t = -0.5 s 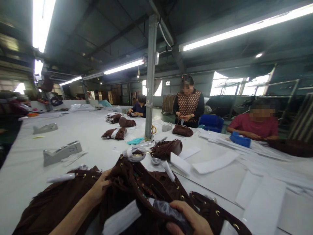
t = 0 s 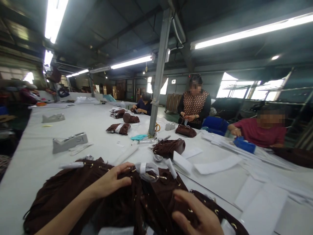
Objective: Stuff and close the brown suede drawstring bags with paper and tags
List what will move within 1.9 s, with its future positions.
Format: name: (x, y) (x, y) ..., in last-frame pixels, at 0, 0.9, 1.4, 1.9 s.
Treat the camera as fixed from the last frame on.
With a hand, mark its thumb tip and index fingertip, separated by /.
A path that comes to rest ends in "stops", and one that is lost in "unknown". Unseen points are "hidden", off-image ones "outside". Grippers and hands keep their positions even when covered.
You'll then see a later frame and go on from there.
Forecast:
brown suede fringed drawstring bag: (137, 206) (135, 211) (135, 212) (134, 214)
coiled strap in plastic wrap: (148, 172) (159, 196) (152, 205) (151, 201)
left hand: (132, 179)/(137, 164) (134, 182)/(141, 175) (137, 182)/(144, 179) (136, 205)/(147, 185)

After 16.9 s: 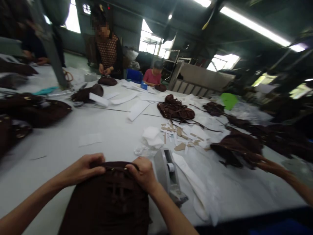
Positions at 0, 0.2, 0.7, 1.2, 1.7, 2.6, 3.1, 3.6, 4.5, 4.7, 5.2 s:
brown suede fringed drawstring bag: (109, 199) (107, 206) (106, 214) (110, 217) (107, 218) (104, 225) (106, 227) (106, 226) (106, 209) (102, 209) (101, 210)
right hand: (125, 168)/(128, 172) (135, 163)/(134, 160) (117, 209)/(114, 206) (121, 202)/(115, 200) (110, 188)/(114, 197) (117, 200)/(116, 192) (140, 204)/(138, 196) (127, 192)/(124, 188) (133, 177)/(135, 173) (132, 179)/(132, 177) (129, 179)/(127, 182)

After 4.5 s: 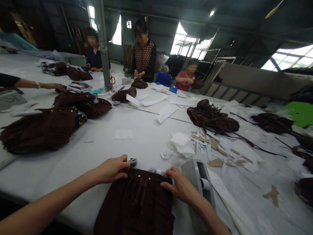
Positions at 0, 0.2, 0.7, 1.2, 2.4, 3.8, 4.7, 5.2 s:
brown suede fringed drawstring bag: (137, 204) (135, 203) (135, 203) (138, 209) (136, 211) (136, 217) (138, 210) (134, 211)
coiled strap in plastic wrap: (157, 172) (155, 172) (156, 170) hidden hidden hidden (158, 171) (154, 189)
left hand: (128, 176)/(129, 172) (125, 176)/(129, 170) (129, 170)/(130, 177) (146, 176)/(146, 188) (144, 185)/(146, 192) (149, 191)/(148, 198) (133, 176)/(134, 165) (125, 198)/(125, 205)
right hand: (163, 182)/(165, 179) (162, 184)/(162, 182) (161, 183)/(158, 186) (145, 170)/(145, 172) (136, 175)/(141, 174) (137, 171)/(141, 174) (167, 178)/(166, 170) (167, 206)/(162, 179)

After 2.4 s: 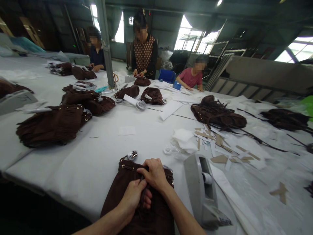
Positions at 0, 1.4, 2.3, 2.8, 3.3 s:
coiled strap in plastic wrap: hidden hidden (160, 165) (155, 181) (153, 180)
left hand: (146, 177)/(147, 184) (150, 183)/(150, 190) (135, 169)/(136, 158) (127, 188)/(127, 194) (130, 180)/(126, 177)
right hand: (138, 168)/(143, 168) (139, 165)/(143, 168) (168, 172)/(168, 165) (168, 197)/(163, 172) (161, 203)/(152, 174)

